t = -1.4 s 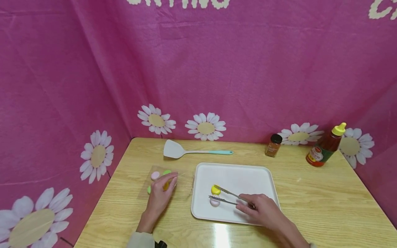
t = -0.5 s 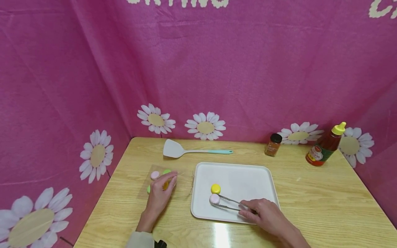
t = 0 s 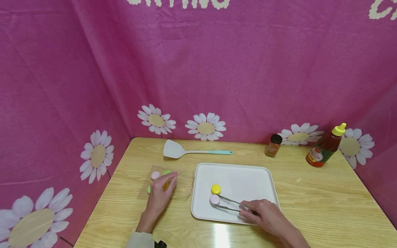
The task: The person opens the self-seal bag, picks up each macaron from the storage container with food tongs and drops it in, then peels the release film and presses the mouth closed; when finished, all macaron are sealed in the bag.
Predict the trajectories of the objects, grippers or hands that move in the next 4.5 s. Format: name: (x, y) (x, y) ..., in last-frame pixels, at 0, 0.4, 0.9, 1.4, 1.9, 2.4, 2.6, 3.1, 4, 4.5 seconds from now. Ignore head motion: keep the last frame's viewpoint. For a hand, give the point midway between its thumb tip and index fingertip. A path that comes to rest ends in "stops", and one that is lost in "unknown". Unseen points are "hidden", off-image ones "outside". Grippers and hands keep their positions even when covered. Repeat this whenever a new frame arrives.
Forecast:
metal food tongs: (236, 206) (235, 206) (233, 205) (229, 190) (205, 187) (196, 188) (195, 189) (207, 189) (236, 195) (236, 195)
pink macaron: (215, 200) (214, 200) (212, 199) (208, 183) (187, 184) (177, 187) stops
right hand: (239, 206) (239, 206) (237, 205) (232, 190) (214, 190) (201, 190) (200, 191) (213, 191) (239, 197) (239, 198)

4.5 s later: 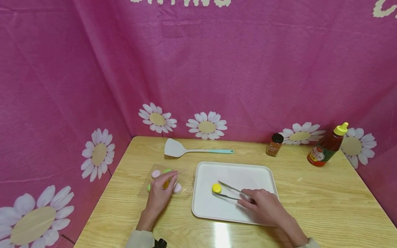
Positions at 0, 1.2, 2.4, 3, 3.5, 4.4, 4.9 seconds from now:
metal food tongs: (237, 194) (227, 193) (197, 182) (200, 183) (222, 192) (302, 195) (304, 198)
yellow macaron: (216, 188) (206, 185) (180, 177) stops
right hand: (240, 197) (230, 195) (202, 184) (207, 186) (226, 196) (302, 200) (304, 201)

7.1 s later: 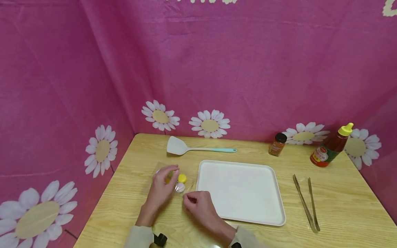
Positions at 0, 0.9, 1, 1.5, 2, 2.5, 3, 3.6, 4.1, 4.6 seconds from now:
pink macaron: (180, 187) (185, 208) (188, 215) (213, 217) (221, 219) (225, 215) (236, 204) (239, 208) (240, 210) (242, 208)
yellow macaron: (182, 178) (186, 197) (185, 203) (202, 223) (211, 227) (217, 223) (229, 213) (233, 215) stops
clear self-seal bag of macarons: (174, 183) (178, 202) (178, 209) (204, 219) (213, 223) (219, 219) (229, 214) (235, 204) stops
left hand: (183, 168) (198, 187) (197, 189) (201, 192) (205, 195) (210, 194) (216, 189) (218, 185) (219, 179) (221, 178)
right hand: (189, 199) (197, 225) (203, 228) (228, 210) (231, 208) (239, 202) (253, 197) (258, 190) (256, 186) (259, 180)

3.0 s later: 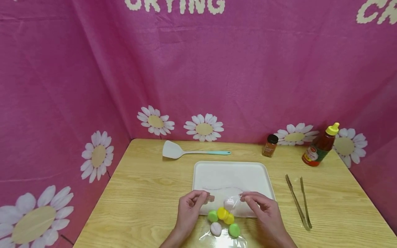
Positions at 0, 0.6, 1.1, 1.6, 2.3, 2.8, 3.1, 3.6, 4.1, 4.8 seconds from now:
clear self-seal bag of macarons: (223, 214) (228, 204) (228, 203) (230, 204) (227, 210) stops
left hand: (209, 190) (211, 185) (212, 180) (214, 179) (215, 179) (215, 180) (217, 182) stops
right hand: (245, 196) (250, 189) (248, 186) (251, 179) (219, 179) (214, 179) (215, 179) (217, 178) (216, 179) (220, 179)

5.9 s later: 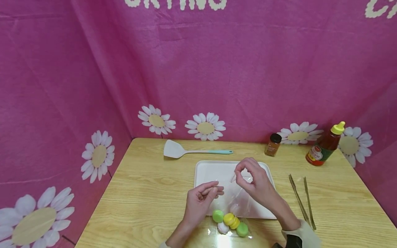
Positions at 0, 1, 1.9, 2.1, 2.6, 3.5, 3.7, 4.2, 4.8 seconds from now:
thin clear release film strip: (233, 178) (252, 174) (305, 177) (323, 176) hidden hidden hidden hidden hidden
left hand: (220, 182) (216, 181) (214, 179) (213, 179) (213, 178) stops
right hand: (238, 171) (265, 167) (318, 168) (338, 170) (365, 188) (274, 180) (261, 181) (241, 178) (248, 182)

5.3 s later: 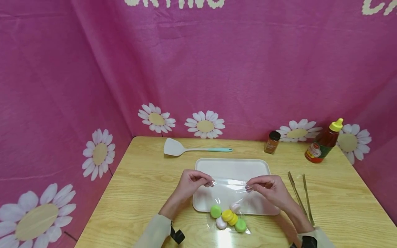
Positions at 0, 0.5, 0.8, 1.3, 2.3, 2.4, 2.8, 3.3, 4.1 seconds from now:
right hand: (250, 182) (249, 183) (247, 185) (250, 182) (218, 182) (217, 184) (218, 184) (223, 185) (233, 184)

